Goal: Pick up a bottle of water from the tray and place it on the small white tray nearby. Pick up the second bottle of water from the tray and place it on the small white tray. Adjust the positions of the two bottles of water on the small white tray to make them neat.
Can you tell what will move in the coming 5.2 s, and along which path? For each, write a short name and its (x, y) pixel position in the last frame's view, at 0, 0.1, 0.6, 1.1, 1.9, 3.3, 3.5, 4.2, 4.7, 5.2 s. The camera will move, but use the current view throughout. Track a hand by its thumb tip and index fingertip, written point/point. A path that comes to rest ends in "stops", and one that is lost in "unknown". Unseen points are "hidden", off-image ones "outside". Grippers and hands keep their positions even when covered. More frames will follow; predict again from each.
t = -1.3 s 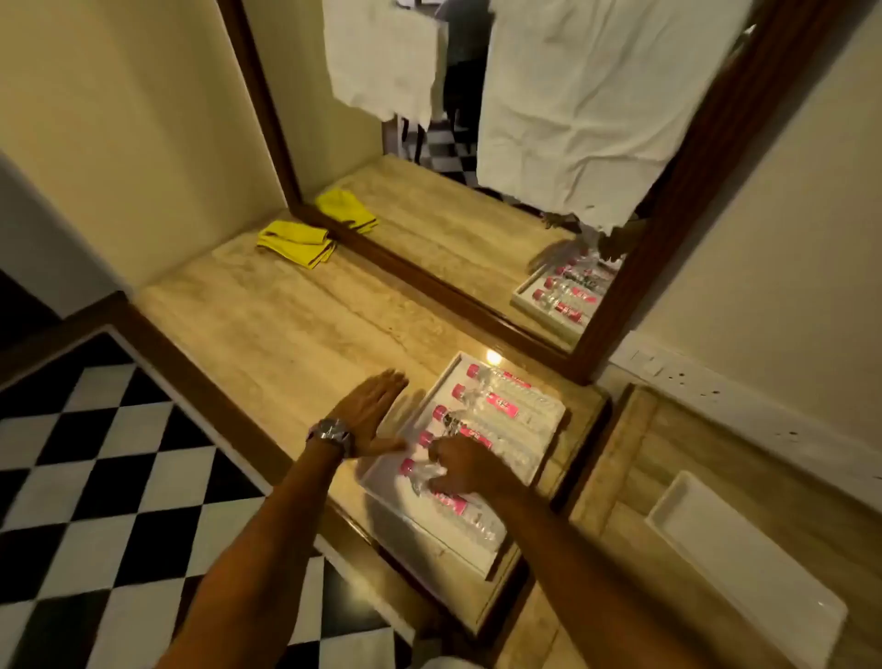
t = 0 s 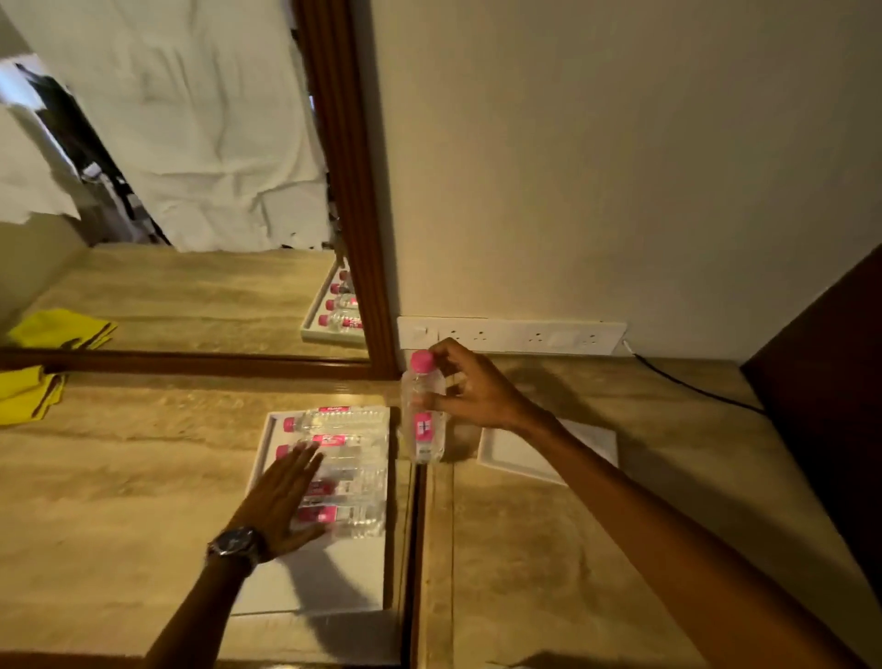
clear water bottle with pink cap: (425, 410) (456, 396) (515, 415) (523, 415) (522, 418) (522, 418) (522, 418) (521, 420) (515, 422) (520, 432)
clear water bottle with pink cap: (338, 517) (338, 517) (338, 517) (338, 517) (338, 517) (339, 510) (429, 489) (595, 425) (590, 436) (591, 417)
left hand: (334, 522)/(322, 455) (393, 498)/(377, 436) (514, 477)/(483, 421) (514, 476)/(484, 422) (388, 512)/(350, 466) (246, 605)/(200, 531) (282, 547)/(269, 500) (551, 468)/(531, 394) (541, 457)/(512, 403) (542, 463)/(527, 423)
right hand: (417, 401)/(423, 361) (446, 389)/(454, 349) (514, 400)/(517, 373) (530, 406)/(531, 378) (397, 386)/(400, 360) (319, 535)/(333, 470) (414, 512)/(420, 454) (586, 447)/(599, 398) (576, 465)/(604, 413) (582, 445)/(601, 409)

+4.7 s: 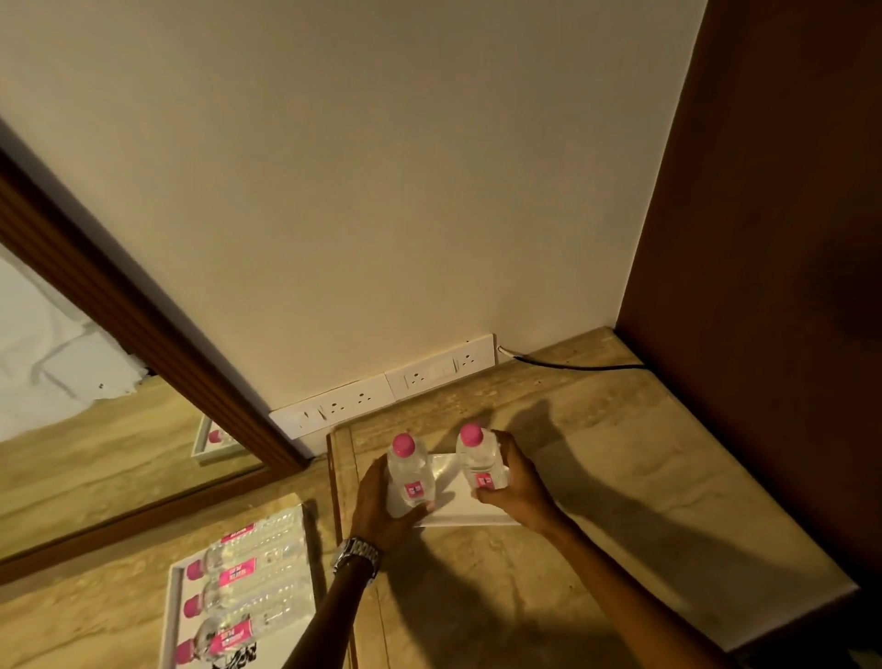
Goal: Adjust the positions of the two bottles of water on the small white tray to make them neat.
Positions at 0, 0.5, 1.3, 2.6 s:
clear water bottle with pink cap: (481, 462) (481, 439) (485, 453) (488, 454)
left hand: (436, 506)/(397, 460) (443, 509)/(418, 474) (433, 505)/(400, 472) (434, 499)/(402, 473)
right hand: (474, 498)/(482, 436) (476, 474)/(486, 429) (479, 486)/(490, 441) (486, 488)/(496, 444)

